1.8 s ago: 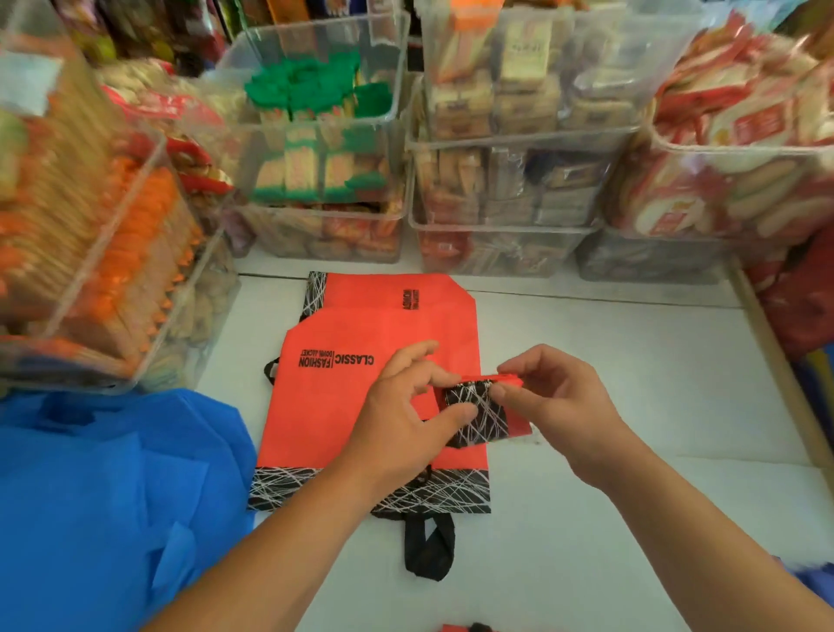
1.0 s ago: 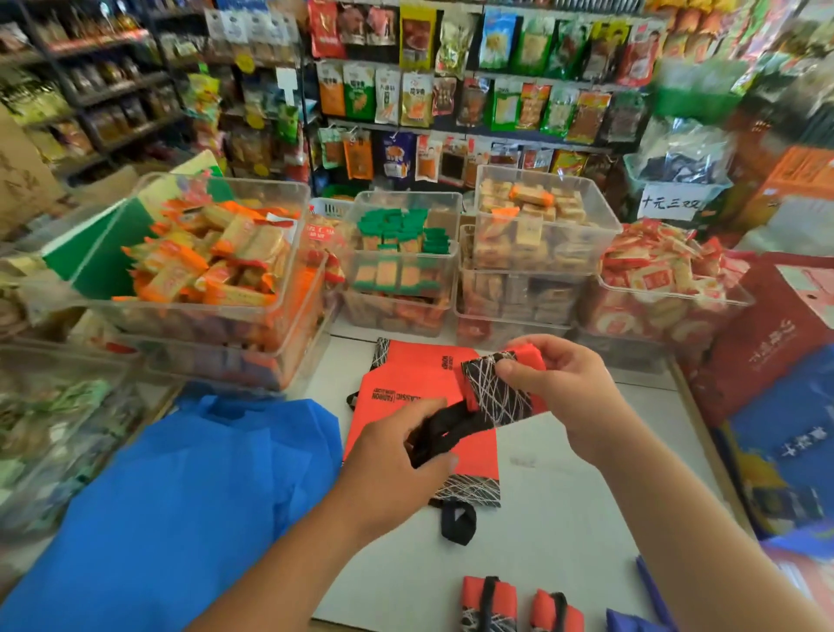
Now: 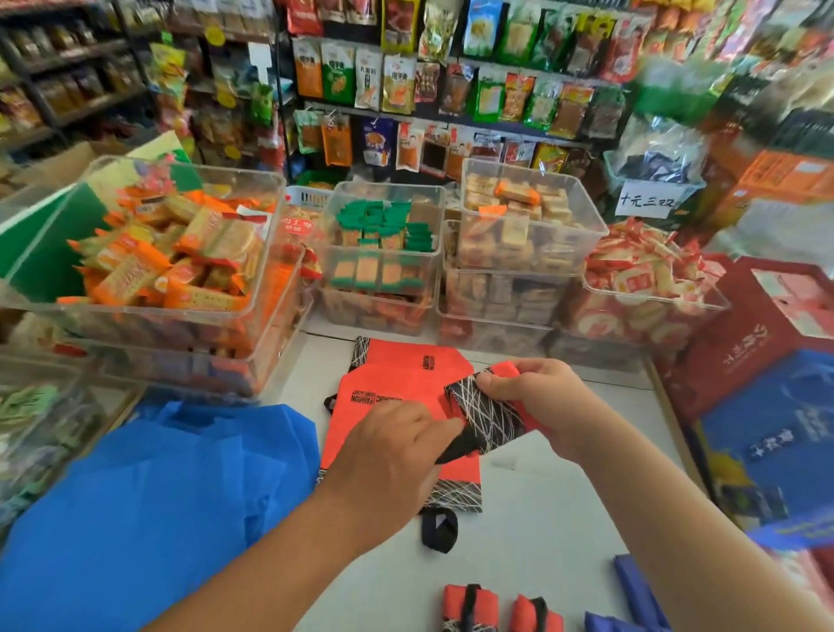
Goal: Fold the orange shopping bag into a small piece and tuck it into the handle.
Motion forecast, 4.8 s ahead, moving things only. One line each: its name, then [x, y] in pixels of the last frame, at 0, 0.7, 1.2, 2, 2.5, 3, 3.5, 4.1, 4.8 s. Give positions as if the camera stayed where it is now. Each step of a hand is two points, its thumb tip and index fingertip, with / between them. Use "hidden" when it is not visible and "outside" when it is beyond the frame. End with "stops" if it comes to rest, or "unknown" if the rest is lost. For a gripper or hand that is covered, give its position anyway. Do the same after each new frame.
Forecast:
orange shopping bag with black handles: [490, 408] [542, 414] [530, 429] [523, 392] [548, 411] [601, 451] [636, 463] [578, 489] [535, 483]
left hand: [425, 467]/[452, 434] [427, 409]/[416, 373] [403, 443]/[413, 432] [476, 490]/[458, 402] [438, 420]/[424, 420] [467, 481]/[498, 479] [545, 511]/[543, 513] [479, 462]/[487, 494] [505, 437]/[502, 465]
right hand: [474, 387]/[479, 389] [533, 389]/[532, 395] [530, 410]/[536, 398] [513, 365]/[522, 360] [540, 383]/[540, 388] [583, 418]/[582, 422] [603, 428]/[599, 429] [577, 470]/[586, 453] [522, 489]/[532, 482]

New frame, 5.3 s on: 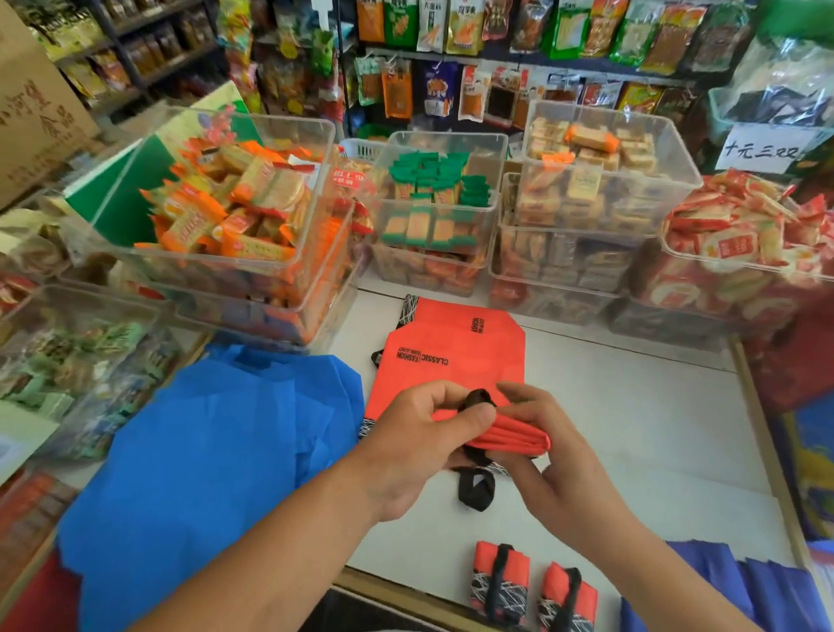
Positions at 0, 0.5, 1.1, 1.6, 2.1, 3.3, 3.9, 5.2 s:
orange shopping bag with black handles: [499, 434] [489, 426] [492, 431] [491, 447] [512, 438] [444, 559] [451, 575] [451, 575]
orange shopping bag with black handles: [439, 375] [439, 375] [439, 375] [439, 375] [439, 375] [439, 375] [439, 375] [535, 429]
left hand: [488, 412]/[487, 413] [467, 408]/[463, 427] [465, 410]/[463, 414] [469, 418]/[471, 417] [467, 417]/[472, 398] [441, 526]/[437, 533] [453, 494]/[435, 494] [506, 492]/[510, 487]
right hand: [490, 449]/[492, 413] [483, 434]/[478, 416] [491, 442]/[478, 422] [514, 462]/[482, 434] [511, 425]/[511, 403] [502, 554]/[514, 526] [507, 510]/[516, 499] [519, 447]/[529, 425]

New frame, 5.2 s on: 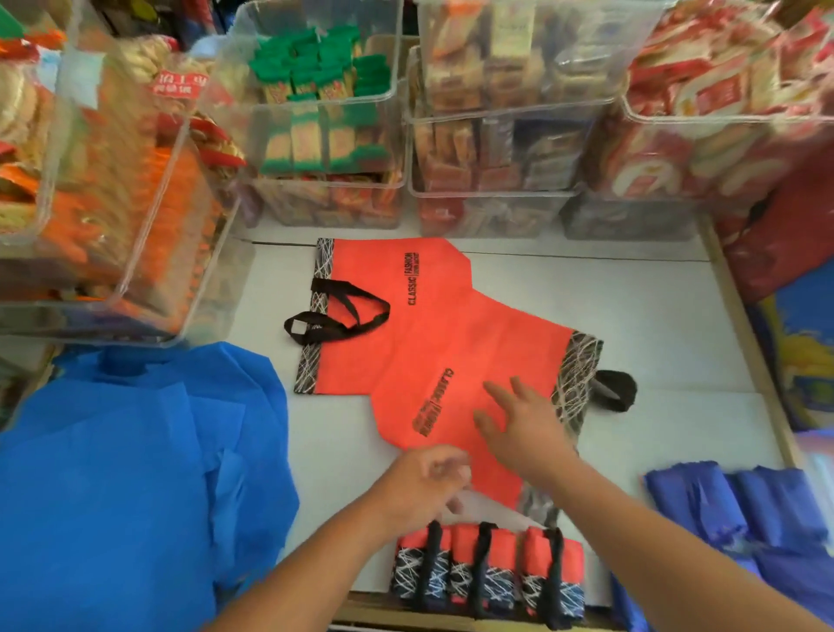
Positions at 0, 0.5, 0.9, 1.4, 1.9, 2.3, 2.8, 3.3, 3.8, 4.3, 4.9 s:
orange shopping bag with black handles: [485, 397] [488, 377] [495, 375] [509, 410] [490, 440] [479, 439] [478, 432] [480, 398] [478, 397] [475, 396] [480, 392]
left hand: [464, 471]/[470, 459] [419, 394]/[405, 387] [429, 414]/[436, 445] [436, 458]/[426, 457] [420, 422]/[413, 386] [445, 452]/[430, 405] [434, 490]/[446, 433] [435, 394]/[418, 404] [426, 406]/[421, 372] [440, 429]/[423, 369] [411, 461]/[425, 436]
right hand: [475, 409]/[485, 377] [488, 419]/[484, 405] [449, 474]/[448, 442] [536, 443]/[542, 446] [532, 389]/[540, 398] [523, 395]/[528, 373] [488, 427]/[490, 385] [522, 404]/[522, 379] [508, 362]/[535, 369] [468, 391]/[480, 356] [460, 433]/[451, 416]

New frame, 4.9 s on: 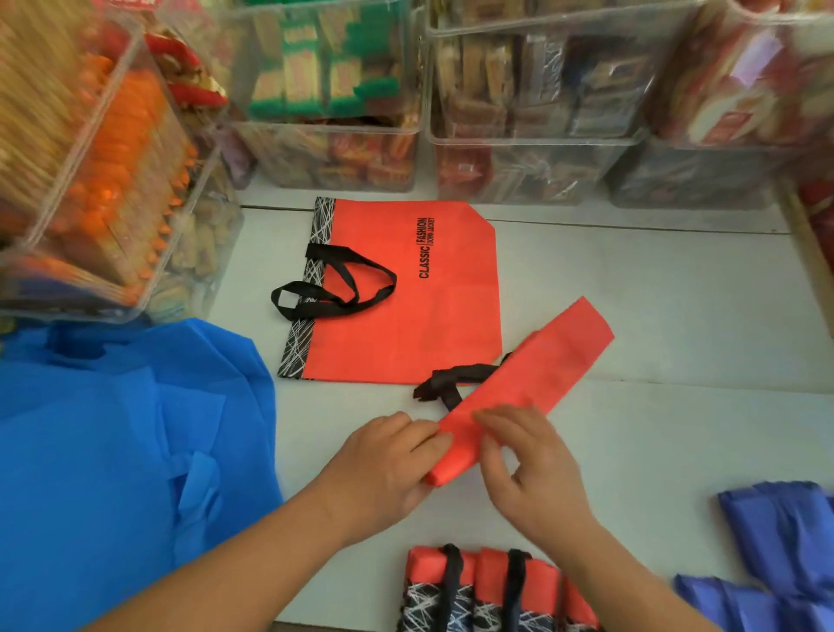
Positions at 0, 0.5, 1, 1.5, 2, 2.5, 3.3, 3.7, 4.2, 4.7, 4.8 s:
orange shopping bag with black handles: [515, 388] [554, 419] [548, 405] [541, 402] [538, 403] [535, 382] [548, 368] [541, 371] [585, 405] [514, 542] [466, 551]
left hand: [426, 474]/[443, 442] [537, 454]/[529, 388] [493, 424]/[527, 386] [394, 423]/[438, 393] [515, 449]/[507, 397] [523, 419]/[524, 386] [537, 368]/[546, 325] [523, 370]/[528, 343] [563, 393]/[578, 340] [425, 471]/[501, 313] [375, 485]/[452, 334]
right hand: [489, 440]/[476, 418] [558, 434]/[534, 418] [549, 372]/[565, 334] [529, 368]/[543, 339] [524, 370]/[539, 339] [551, 345]/[541, 355] [548, 344]/[548, 347] [544, 349]/[553, 338] [607, 347]/[594, 304] [499, 459]/[484, 286] [430, 476]/[431, 431]

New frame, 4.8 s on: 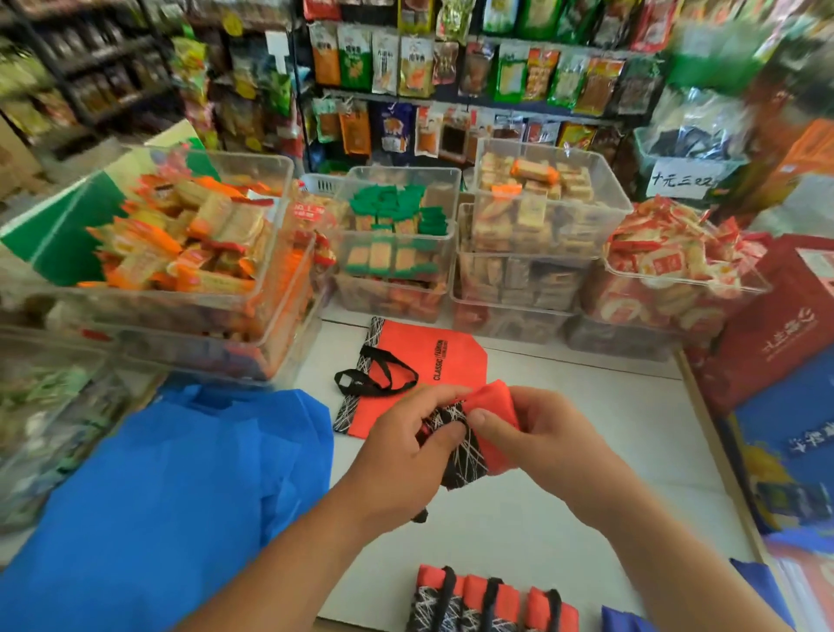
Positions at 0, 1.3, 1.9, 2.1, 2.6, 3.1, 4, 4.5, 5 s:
orange shopping bag with black handles: [474, 434] [506, 374] [517, 413] [517, 411] [547, 424] [524, 425] [547, 417] [533, 442] [514, 432]
left hand: [454, 419]/[474, 386] [488, 435]/[477, 391] [411, 362]/[412, 374] [384, 381]/[383, 404] [416, 484]/[432, 451] [404, 482]/[393, 463] [416, 425]/[439, 405] [418, 460]/[412, 454] [396, 370]/[390, 386]
right hand: [469, 413]/[467, 410] [502, 342]/[501, 364] [515, 385]/[503, 406] [518, 381]/[505, 393] [541, 396]/[537, 413] [516, 399]/[515, 416] [538, 390]/[531, 409] [516, 416]/[520, 438] [509, 402]/[493, 423]

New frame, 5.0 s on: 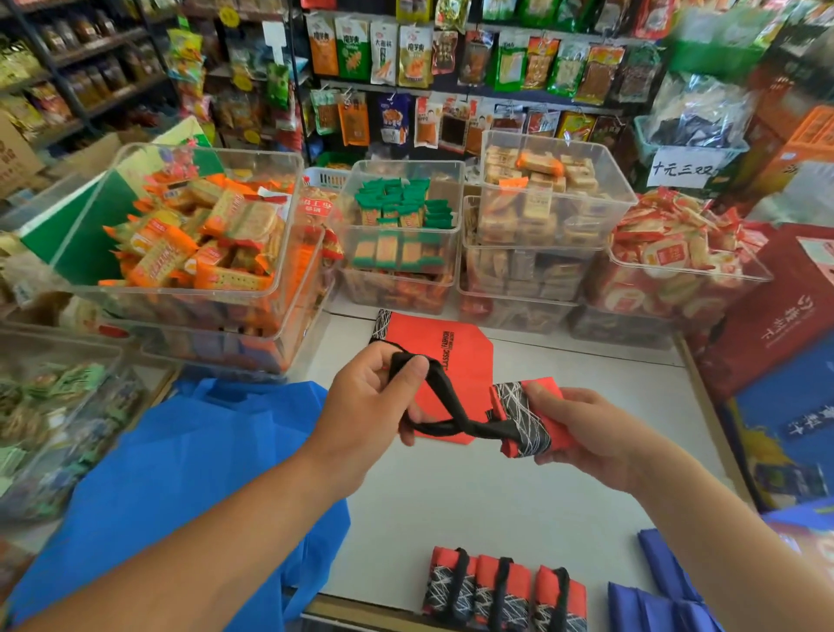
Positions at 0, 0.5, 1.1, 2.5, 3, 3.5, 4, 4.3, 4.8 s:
orange shopping bag with black handles: [530, 418] [501, 437] [501, 452] [538, 444] [601, 471] [621, 479] [601, 475] [607, 465] [609, 424]
left hand: [419, 362]/[414, 377] [457, 397]/[447, 414] [503, 402]/[476, 424] [527, 422]/[527, 425] [582, 447]/[582, 410] [623, 456]/[622, 438] [574, 449]/[592, 468] [585, 470]/[593, 456] [572, 416]/[578, 422]
right hand: [523, 391]/[507, 411] [483, 439]/[489, 415] [481, 451]/[494, 438] [526, 446]/[532, 437] [596, 458]/[582, 435] [622, 438]/[615, 425] [599, 421]/[594, 419] [610, 408]/[598, 405] [607, 405]/[605, 380]

